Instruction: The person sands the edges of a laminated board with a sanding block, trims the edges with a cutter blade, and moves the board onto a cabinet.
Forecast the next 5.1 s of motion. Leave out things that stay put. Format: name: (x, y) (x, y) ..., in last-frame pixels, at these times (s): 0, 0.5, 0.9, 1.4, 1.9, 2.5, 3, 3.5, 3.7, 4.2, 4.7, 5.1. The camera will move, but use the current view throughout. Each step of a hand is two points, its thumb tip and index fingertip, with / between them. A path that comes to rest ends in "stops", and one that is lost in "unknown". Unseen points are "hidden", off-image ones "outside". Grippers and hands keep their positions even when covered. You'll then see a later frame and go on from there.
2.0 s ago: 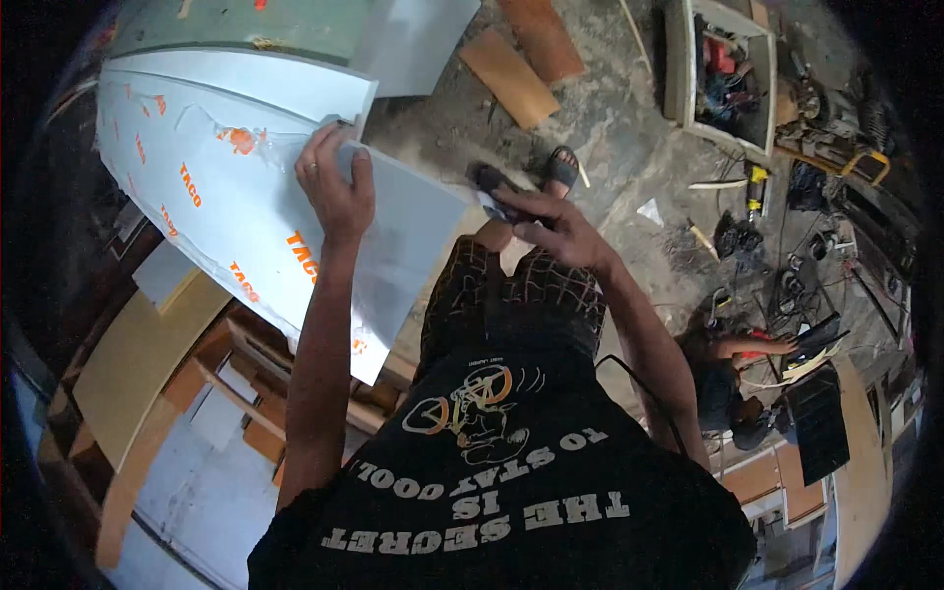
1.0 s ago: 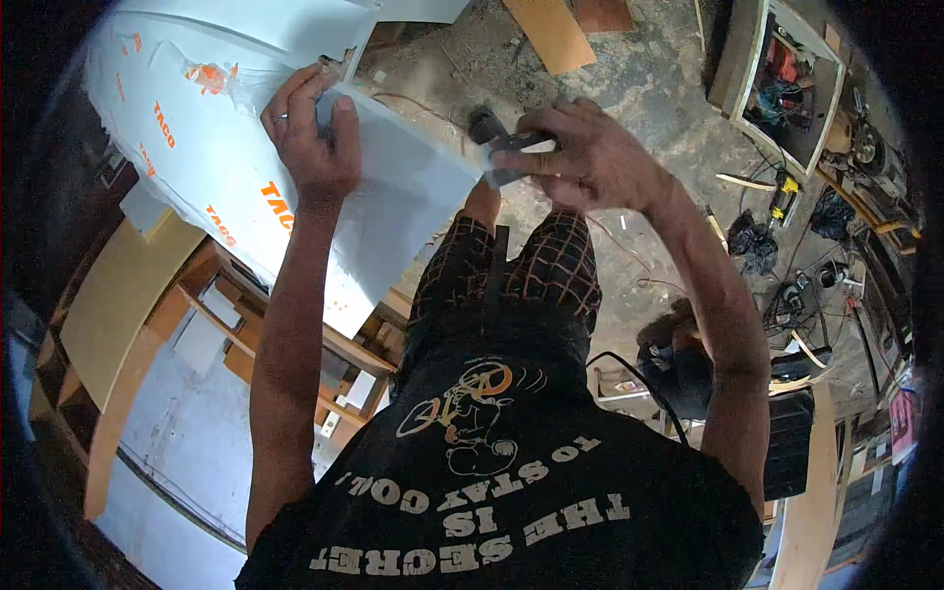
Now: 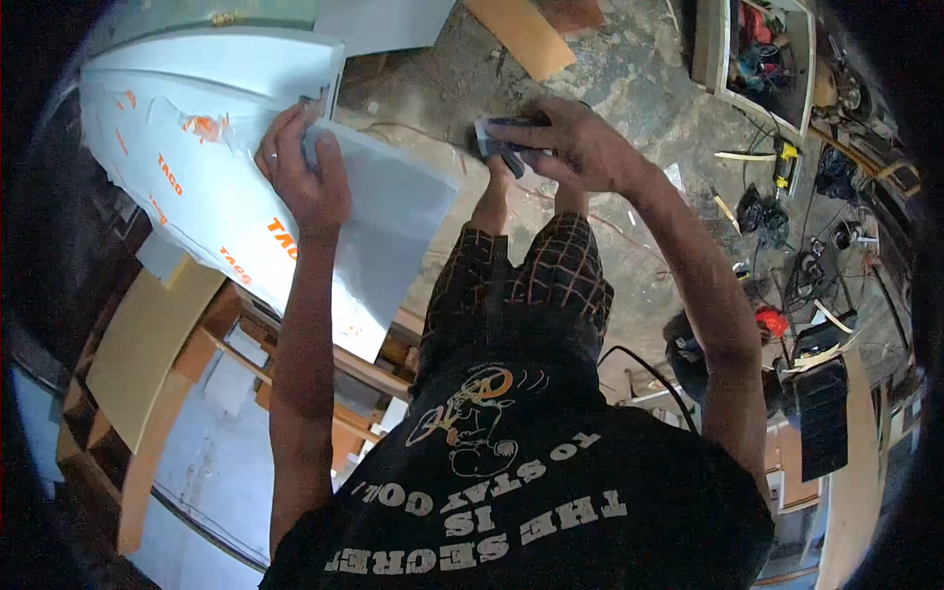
white laminated board with orange TACO film: (221, 199) (218, 187) (215, 184) (209, 184) (208, 183) (209, 179) (183, 163) stops
small black edge-trimming block tool: (504, 137) (500, 173) (485, 178) (495, 184) (495, 183) (515, 172) (662, 205) (674, 212) (672, 169) outside outside outside
left hand: (328, 135)/(314, 113) (328, 134)/(314, 111) (324, 129)/(312, 107) (324, 127)/(313, 106) (320, 125)/(313, 103) (320, 126)/(310, 106) (460, 165)/(443, 137) (466, 223)/(448, 183) (449, 258)/(438, 226) (429, 298)/(407, 279) (559, 314)/(562, 314) (433, 344)/(442, 328)
right hand: (529, 163)/(495, 134) (522, 200)/(483, 177) (496, 203)/(465, 182) (499, 202)/(470, 178) (499, 205)/(470, 175) (522, 188)/(499, 157) (651, 205)/(657, 179) (661, 198)/(668, 185) (656, 159)/(667, 137) outside outside (406, 91)/(385, 43)

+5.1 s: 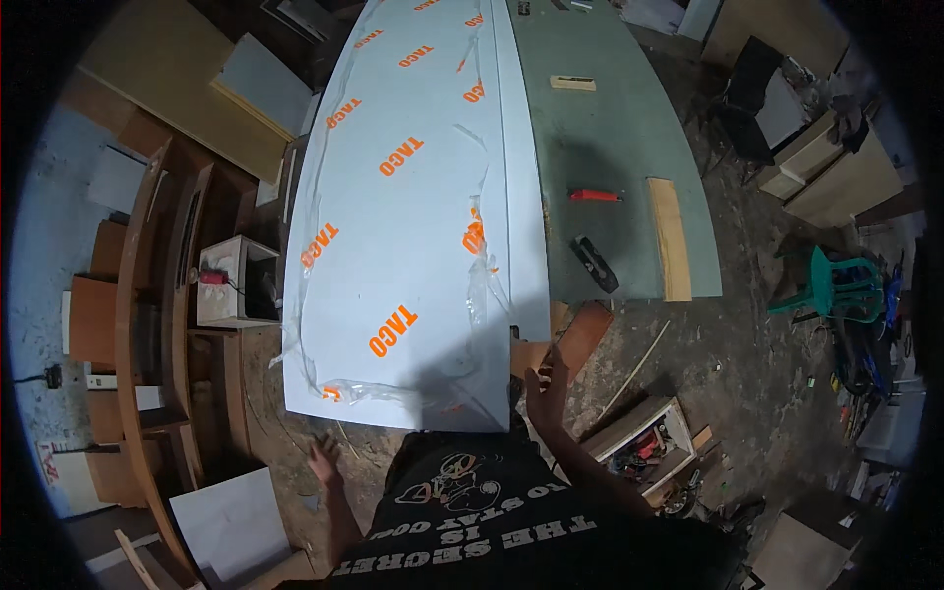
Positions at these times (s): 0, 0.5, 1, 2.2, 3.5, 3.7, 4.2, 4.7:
white laminated board with orange TACO film: (401, 159) (414, 164) (411, 193) (429, 172) (377, 151) (366, 157) (372, 172) (399, 158)
left hand: (311, 437)/(320, 434) (299, 388)/(310, 386) (305, 373)/(314, 375) (342, 391)/(354, 398) (311, 429)/(326, 419) (329, 437)/(345, 421) (323, 442)/(339, 426) (309, 429)/(333, 430)
right hand: (529, 372)/(548, 348) (540, 376)/(534, 374) (555, 360)/(546, 377) (562, 368)/(570, 347) (480, 427)/(477, 428) (454, 452)/(454, 450) (417, 477)/(424, 472) (432, 458)/(422, 443)

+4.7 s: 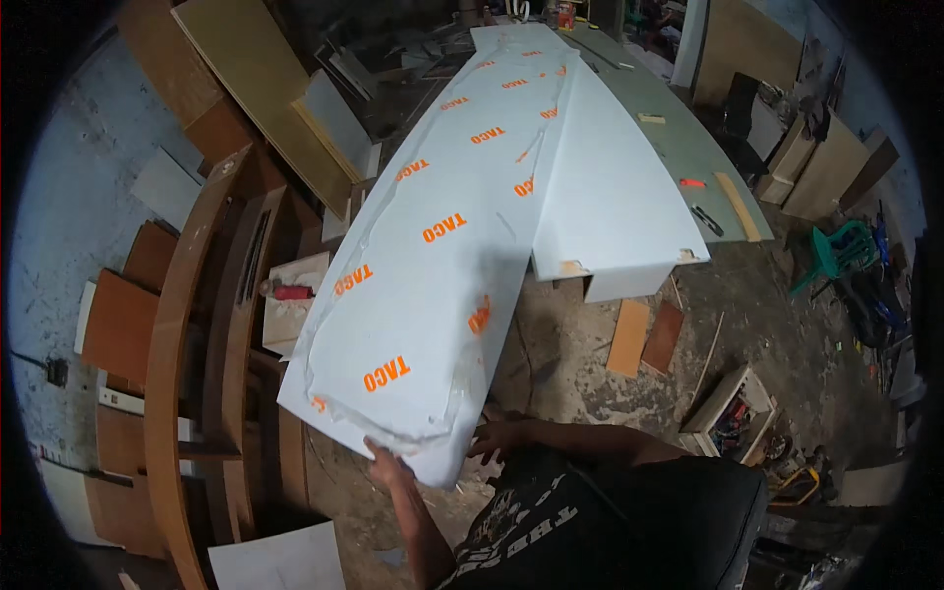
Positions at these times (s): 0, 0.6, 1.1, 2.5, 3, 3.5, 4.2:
white laminated board with orange TACO film: (445, 221) (450, 190) (453, 197) (465, 181) (462, 180) (460, 184) (454, 194)
left hand: (364, 436)/(382, 442) (355, 449)/(364, 456) unknown
right hand: (473, 453)/(463, 445) (512, 267)/(497, 278) (538, 202)/(540, 208) (550, 150)/(550, 153) (543, 165)/(543, 167) (547, 179)/(522, 184) (526, 163)/(520, 172)

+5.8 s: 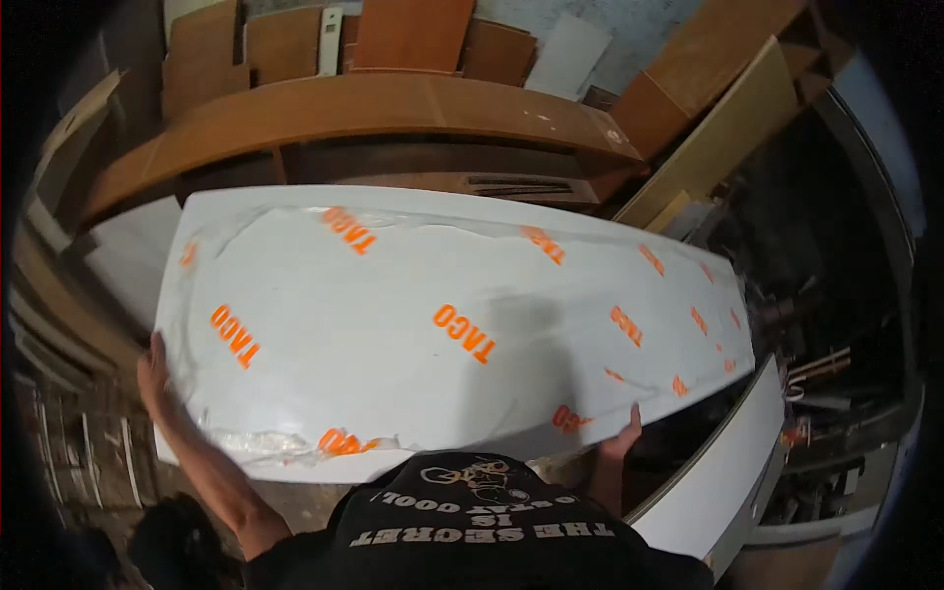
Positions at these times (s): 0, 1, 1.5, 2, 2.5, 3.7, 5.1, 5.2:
white laminated board with orange TACO film: (494, 327) (385, 272) (330, 282) (297, 278) (309, 270) (511, 229) (550, 221) (561, 221)
left hand: (156, 333)/(163, 351) (101, 445)/(123, 461) (101, 404)/(114, 430) (141, 358)/(149, 382) (154, 341)/(163, 348) (537, 361)/(531, 342) (496, 331)/(504, 341) (489, 328)/(497, 337)
right hand: (635, 406)/(623, 390) (572, 280)/(552, 273) (560, 290)/(540, 284) (546, 307)/(540, 309) (536, 301)/(528, 305) (550, 515)/(552, 509) (642, 290)/(632, 303) (646, 286)/(630, 300)

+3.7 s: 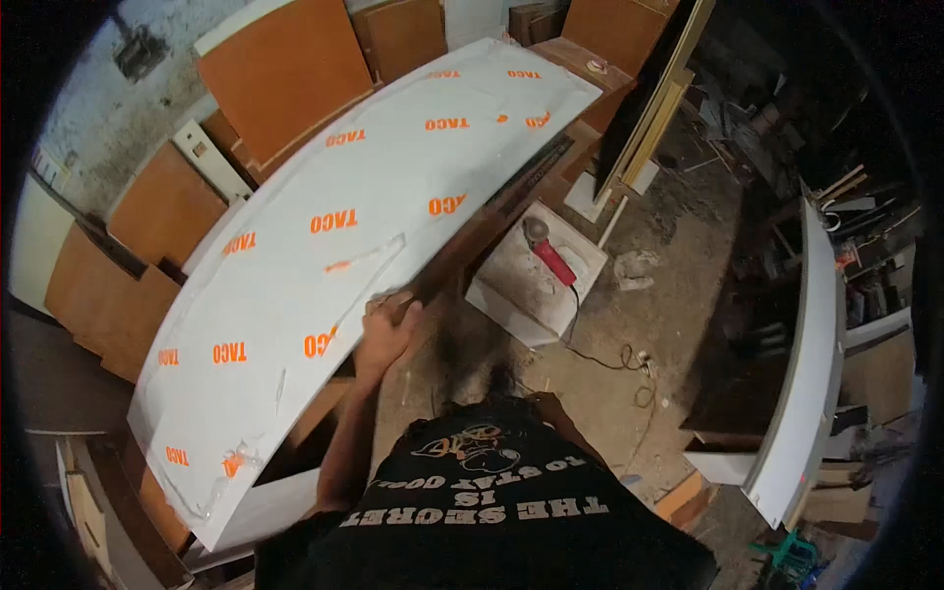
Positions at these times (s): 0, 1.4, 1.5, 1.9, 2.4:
white laminated board with orange TACO film: (339, 229) (374, 188) (382, 184) (415, 164) (304, 217)
left hand: (418, 311)/(407, 299) (381, 304)/(393, 306) (374, 306)/(385, 307) (399, 291)/(410, 299) (278, 349)/(296, 351)
right hand: (528, 405)/(528, 399) (486, 192)/(485, 205) (484, 188)/(479, 206) (495, 192)/(486, 204) (489, 174)/(473, 187)

